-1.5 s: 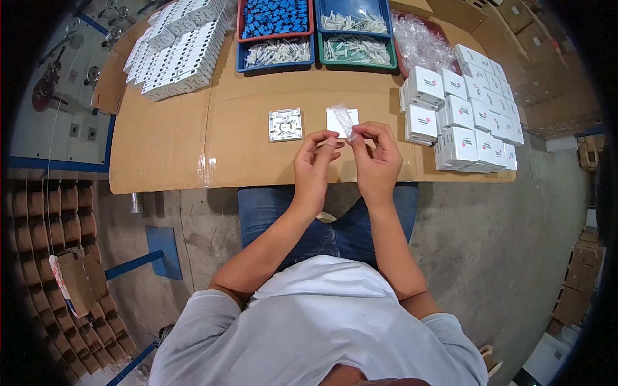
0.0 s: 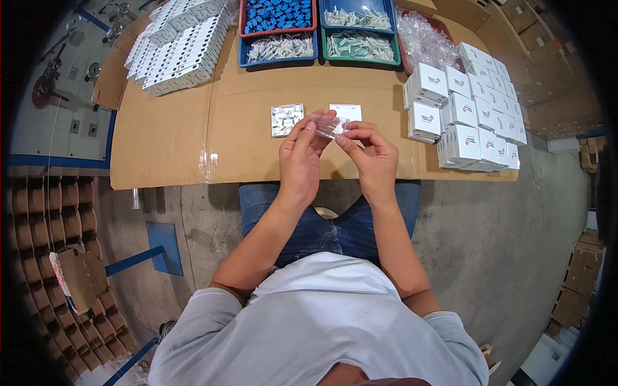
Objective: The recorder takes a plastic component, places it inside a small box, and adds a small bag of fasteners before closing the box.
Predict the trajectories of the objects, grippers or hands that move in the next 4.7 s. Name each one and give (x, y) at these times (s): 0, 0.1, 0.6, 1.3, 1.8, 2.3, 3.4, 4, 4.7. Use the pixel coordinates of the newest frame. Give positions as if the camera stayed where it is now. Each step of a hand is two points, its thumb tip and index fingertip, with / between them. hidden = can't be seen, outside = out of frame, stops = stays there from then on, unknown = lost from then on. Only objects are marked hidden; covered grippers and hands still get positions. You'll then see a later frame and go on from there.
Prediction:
small clear plastic bag: (329, 126) (330, 126) (333, 126) (335, 134) (327, 136) (327, 143) (333, 139) (330, 138) (329, 145)
left hand: (309, 124)/(321, 111) (310, 124)/(320, 113) (317, 129)/(317, 113) (331, 148)/(333, 118) (332, 149)/(330, 126) (328, 148)/(333, 134) (330, 145)/(337, 131) (329, 146)/(332, 128) (330, 161)/(331, 134)
right hand: (340, 141)/(343, 133) (341, 140)/(346, 131) (349, 139)/(352, 135) (338, 145)/(337, 137) (337, 151)/(335, 138) (344, 156)/(339, 147) (341, 155)/(339, 147) (341, 151)/(341, 142) (332, 161)/(330, 149)

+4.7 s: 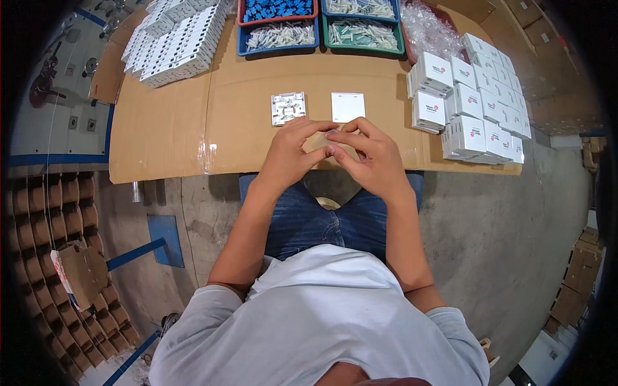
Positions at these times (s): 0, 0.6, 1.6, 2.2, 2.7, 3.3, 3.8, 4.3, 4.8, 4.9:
small clear plastic bag: (330, 134) (334, 142) (330, 139) (328, 135) (311, 126) (319, 139) (319, 138) (311, 136) (314, 129) (315, 129)
small white fastener: hidden hidden hidden hidden hidden hidden (372, 9) (372, 7) (328, 111) (322, 122)
left hand: (331, 151)/(333, 123) (342, 158)/(336, 121) (342, 159)/(328, 114) (340, 150)/(325, 109) (320, 134)/(311, 111) (323, 146)/(318, 125) (324, 144)/(317, 124) (321, 140)/(313, 121) (323, 135)/(315, 115) (324, 134)/(315, 115)
right hand: (334, 151)/(332, 138) (350, 124)/(344, 117) (337, 138)/(330, 134) (337, 134)/(328, 134) (348, 102)/(344, 101) (368, 15)/(369, 14) (369, 10)/(369, 8) (371, 6)/(371, 8) (332, 112)/(332, 106) (327, 119)/(326, 114)

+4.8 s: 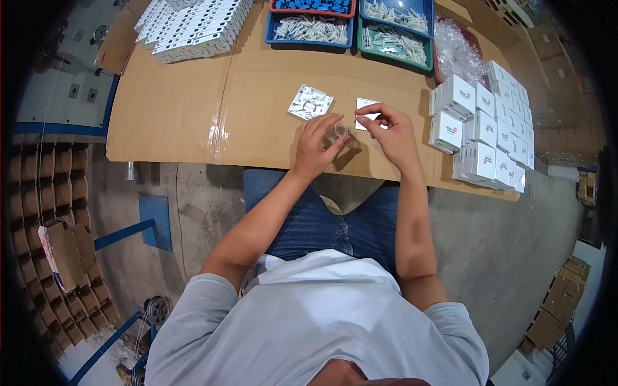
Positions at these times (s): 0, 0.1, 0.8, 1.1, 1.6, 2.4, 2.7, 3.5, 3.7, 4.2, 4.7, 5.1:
small white fastener: (356, 117) (348, 128) (340, 126) hidden hidden hidden hidden hidden hidden hidden hidden hidden
white plastic wall plug: hidden hidden hidden hidden hidden (291, 29) (304, 30) (362, 108) (357, 125) (351, 135) hidden hidden
right hand: (361, 119)/(361, 112) (355, 125)/(354, 119) (347, 128)/(346, 123) (347, 113)/(347, 109) (309, 38)/(307, 34) (297, 32)/(295, 31) (304, 31)/(301, 28) (368, 115)/(365, 106) (368, 129)/(364, 119) (358, 132)/(358, 127) (341, 130)/(335, 129) (337, 127)/(335, 117)

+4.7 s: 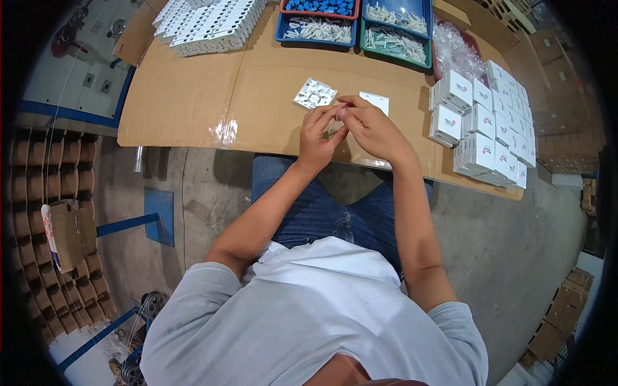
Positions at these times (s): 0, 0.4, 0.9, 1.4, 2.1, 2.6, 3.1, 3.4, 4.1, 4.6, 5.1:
small clear plastic bag: (337, 121) (338, 119) (333, 126) (339, 132) (344, 138) (342, 139) (342, 139) (342, 139) (343, 137) (342, 137) (331, 121)
thin metal screw: hidden hidden hidden hidden hidden hidden (379, 52) (381, 42) (389, 47) (382, 39) (365, 77)
left hand: (345, 129)/(342, 106) (347, 129)/(346, 107) (346, 129)/(341, 110) (348, 135)/(344, 119) (349, 142)/(347, 126) (347, 145)/(345, 128) (348, 144)/(346, 128) (349, 144)/(346, 128) (348, 142)/(347, 126) (349, 139)/(345, 124) (320, 99)/(345, 103)
right hand: (342, 113)/(337, 115) (339, 111)/(337, 105) (364, 110)/(362, 110) (397, 79)/(396, 77) (385, 59)/(381, 57) (381, 59)/(379, 58) (383, 54)/(381, 52) (386, 46)/(385, 45) (388, 48)/(390, 47) (387, 39)/(383, 37) (371, 75)/(368, 70)

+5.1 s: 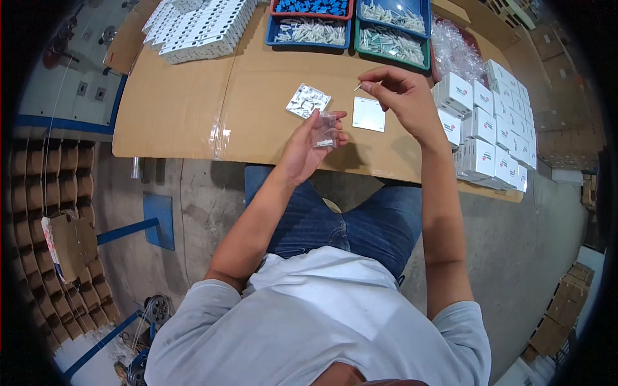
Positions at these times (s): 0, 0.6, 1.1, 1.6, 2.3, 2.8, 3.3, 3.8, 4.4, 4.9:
small clear plastic bag: (324, 132) (334, 141) (324, 141) (327, 143) (338, 142) (340, 147) (341, 145) (339, 143) (335, 135) (340, 128)
thin metal screw: (358, 87) (347, 130) hidden hidden hidden hidden hidden hidden hidden hidden
white plastic wall plug: hidden hidden hidden hidden hidden hidden (373, 23) (381, 15) (394, 64) (368, 96)
left hand: (312, 109)/(339, 112) (315, 115)/(351, 126) (303, 112)/(341, 126) (314, 116)/(344, 129) (334, 125)/(357, 135) (337, 129)/(360, 139) (337, 129)/(360, 139) (336, 128)/(358, 133) (326, 117)/(352, 125) (324, 109)/(359, 112)
right hand: (365, 85)/(362, 79) (354, 128)/(351, 122) (334, 126)/(333, 127) (328, 135)/(333, 135) (385, 38)/(380, 33) (374, 20)/(367, 18) (377, 25)/(374, 22) (389, 13)/(383, 12) (412, 70)/(400, 64) (386, 98)/(381, 93)

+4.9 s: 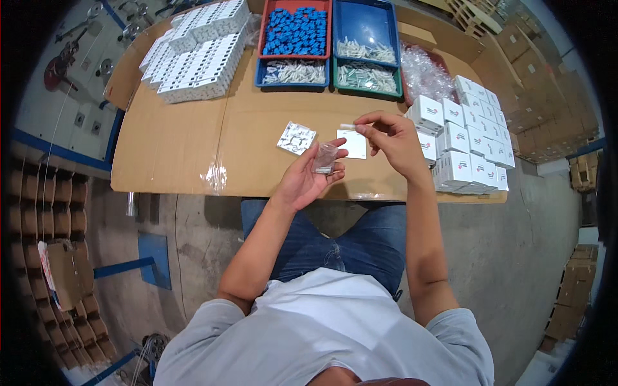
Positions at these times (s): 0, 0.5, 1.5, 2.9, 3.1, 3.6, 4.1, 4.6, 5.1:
small clear plastic bag: (325, 158) (332, 168) (334, 168) (329, 158) (327, 160) (331, 166) (333, 169) stops
white plastic wall plug: (348, 126) (333, 157) hidden hidden hidden hidden hidden hidden hidden
left hand: (311, 142)/(341, 142) (321, 149)/(348, 152) (328, 150)/(350, 152) (320, 150)/(339, 154) (317, 154)/(335, 158) (326, 157)/(345, 166) (327, 160)/(344, 171) (330, 160)/(348, 170) (331, 160)/(350, 170)
right hand: (363, 127)/(358, 123) (346, 154)/(342, 149) (343, 177)/(347, 173) (338, 150)/(339, 148) (328, 150)/(327, 147) (297, 90)/(307, 73) (291, 77)/(308, 61) (278, 75)/(281, 62) (293, 72)/(293, 64)

